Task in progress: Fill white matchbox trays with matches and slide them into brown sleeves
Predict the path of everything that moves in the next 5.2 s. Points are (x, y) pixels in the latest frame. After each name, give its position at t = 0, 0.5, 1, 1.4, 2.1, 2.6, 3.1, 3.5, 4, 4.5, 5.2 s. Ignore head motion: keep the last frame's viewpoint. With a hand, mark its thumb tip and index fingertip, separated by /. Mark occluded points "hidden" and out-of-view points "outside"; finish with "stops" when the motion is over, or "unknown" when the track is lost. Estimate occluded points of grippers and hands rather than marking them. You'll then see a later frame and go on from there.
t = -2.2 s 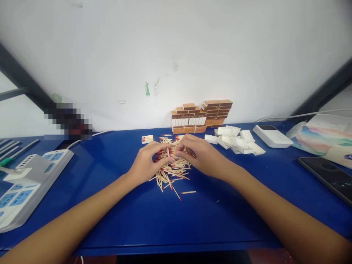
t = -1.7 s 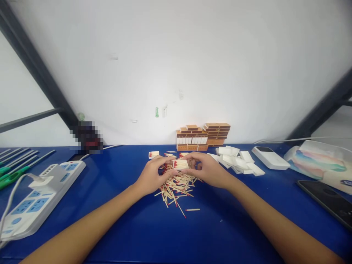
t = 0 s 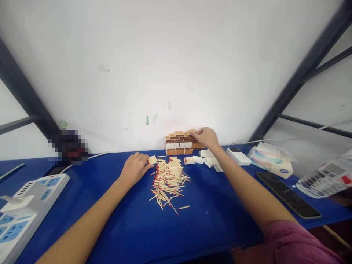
white tray filled with matches: (152, 160) (162, 163) (166, 165) (166, 166) (168, 168) hidden hidden hidden hidden hidden hidden
brown matchbox sleeve: (191, 132) (190, 144) (176, 159) (178, 163) (179, 166) (173, 173) (163, 163) (159, 149) (163, 149) stops
brown matchbox sleeve: hidden (191, 151) (179, 166) (179, 170) (181, 178) (180, 191) (171, 201) (171, 204) (174, 172) (176, 172) (163, 163)
left hand: (153, 165)/(149, 161) (163, 169)/(159, 162) (167, 172)/(163, 164) (166, 171)/(164, 164) (171, 175)/(168, 164) (176, 190)/(173, 169) (165, 171)/(160, 162) (161, 152)/(155, 151) (162, 150)/(159, 149) (171, 182)/(175, 162) (163, 169)/(161, 160)
right hand: (191, 132)/(198, 136) (193, 143)/(198, 150) (180, 158)/(184, 165) (180, 162)/(185, 168) (180, 166)/(183, 174) (176, 174)/(175, 185) (176, 174)/(181, 176) (175, 212)/(177, 199) (176, 176)/(182, 175) (176, 174)/(183, 177) (189, 165)/(190, 161)

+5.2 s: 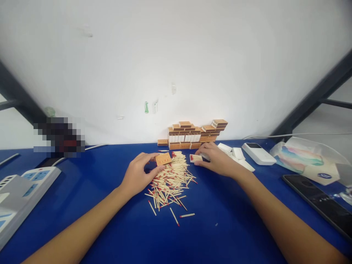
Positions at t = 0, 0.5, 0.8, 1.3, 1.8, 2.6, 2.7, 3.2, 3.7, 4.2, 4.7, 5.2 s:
white tray filled with matches: (196, 158) (183, 164) (183, 166) (182, 159) (182, 161) (182, 157) (182, 158) (181, 160) (180, 162) (181, 169) (181, 164) (185, 165)
brown matchbox sleeve: (163, 159) (168, 164) (167, 166) (170, 164) (170, 164) (152, 168) (149, 169) (151, 166) (160, 163) (165, 169) (167, 168) (172, 173)
left hand: (162, 167)/(161, 156) (166, 172)/(166, 157) (164, 172)/(165, 156) (167, 173)/(167, 160) (166, 171)/(167, 159) (164, 174)/(149, 176) (159, 169)/(151, 172) (144, 171)/(162, 159) (160, 172)/(159, 155) (165, 178)/(167, 165) (166, 176)/(168, 164) (174, 183)/(171, 166)
right hand: (195, 163)/(195, 158) (183, 170)/(181, 162) (185, 169)/(180, 161) (184, 164)/(180, 154) (183, 165)/(179, 156) (184, 161)/(183, 152) (183, 163)/(183, 153) (182, 166)/(182, 155) (182, 166)/(179, 156) (182, 172)/(177, 164) (182, 163)/(179, 160) (182, 165)/(176, 156)

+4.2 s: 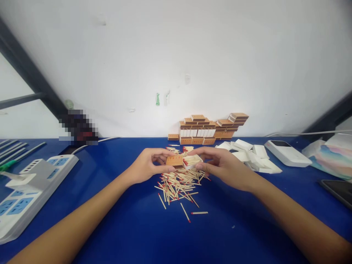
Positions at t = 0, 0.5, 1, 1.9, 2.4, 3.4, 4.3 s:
brown matchbox sleeve: (175, 161) (178, 159) (183, 164) (185, 166) (161, 139) (163, 135) (163, 135)
left hand: (175, 170)/(177, 156) (176, 167)/(179, 155) (185, 175)/(182, 157) (187, 172)/(183, 162) (161, 141)/(157, 139) (152, 151)/(153, 150) (155, 153)/(157, 149)
right hand: (194, 164)/(188, 156) (195, 153)/(191, 151) (195, 156)/(188, 146) (186, 179)/(185, 146) (210, 140)/(209, 130) (205, 145)/(204, 149) (199, 148)/(196, 150)

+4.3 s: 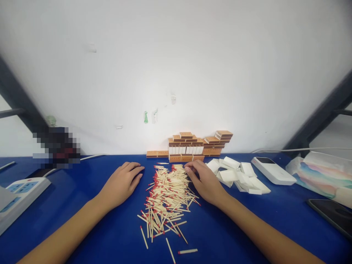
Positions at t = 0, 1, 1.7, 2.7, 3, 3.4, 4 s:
white matchbox tray: (212, 166) (212, 166) (209, 166) (164, 164) (164, 164) (164, 166) (163, 169)
red-tipped match: (162, 164) (162, 164) (162, 164) (172, 163) (174, 163) (174, 165) (165, 167)
left hand: (141, 174)/(145, 168) (168, 164)/(166, 170) (159, 163)/(158, 169) (158, 169)/(163, 164) (158, 169)/(164, 165) (159, 171)/(163, 168) (160, 172)/(161, 158)
right hand: (187, 167)/(185, 170) (177, 169)/(173, 172) (208, 159)/(210, 155) (174, 157)/(178, 163) (180, 164)/(181, 166) (179, 165)/(181, 165) (167, 167)/(171, 166)

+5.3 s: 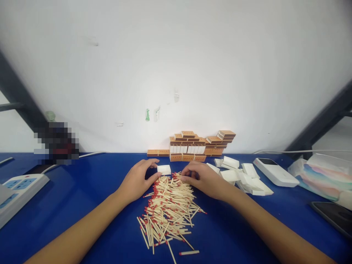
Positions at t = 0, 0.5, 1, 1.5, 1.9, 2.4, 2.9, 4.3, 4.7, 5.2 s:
few red-tipped matches: hidden hidden hidden hidden (177, 180) (177, 179) (167, 168) (165, 170) stops
left hand: (160, 172)/(161, 161) (161, 172)/(160, 162) (159, 170)/(159, 161) (160, 172)/(160, 166) stops
right hand: (181, 176)/(182, 178) (182, 176)/(182, 179) (183, 176)/(185, 179) (181, 177)/(184, 180) (181, 180)/(183, 184) (182, 179)/(186, 184) (171, 167)/(172, 169) (166, 169)/(169, 170) (164, 168)/(166, 171) (167, 169)/(167, 171)

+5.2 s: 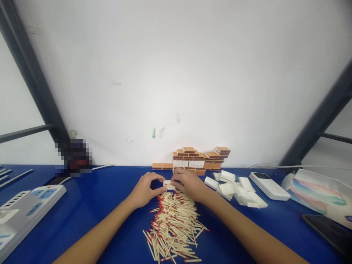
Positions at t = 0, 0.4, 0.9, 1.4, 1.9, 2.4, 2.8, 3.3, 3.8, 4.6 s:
right hand: (172, 182)/(172, 184) (186, 190)/(190, 193) (188, 184)/(196, 192) (193, 185)/(205, 193) (190, 196)/(191, 196) (187, 195)/(186, 196) (187, 195)/(185, 196) (186, 195)/(187, 197) (185, 194)/(188, 196) (183, 190)/(185, 193)

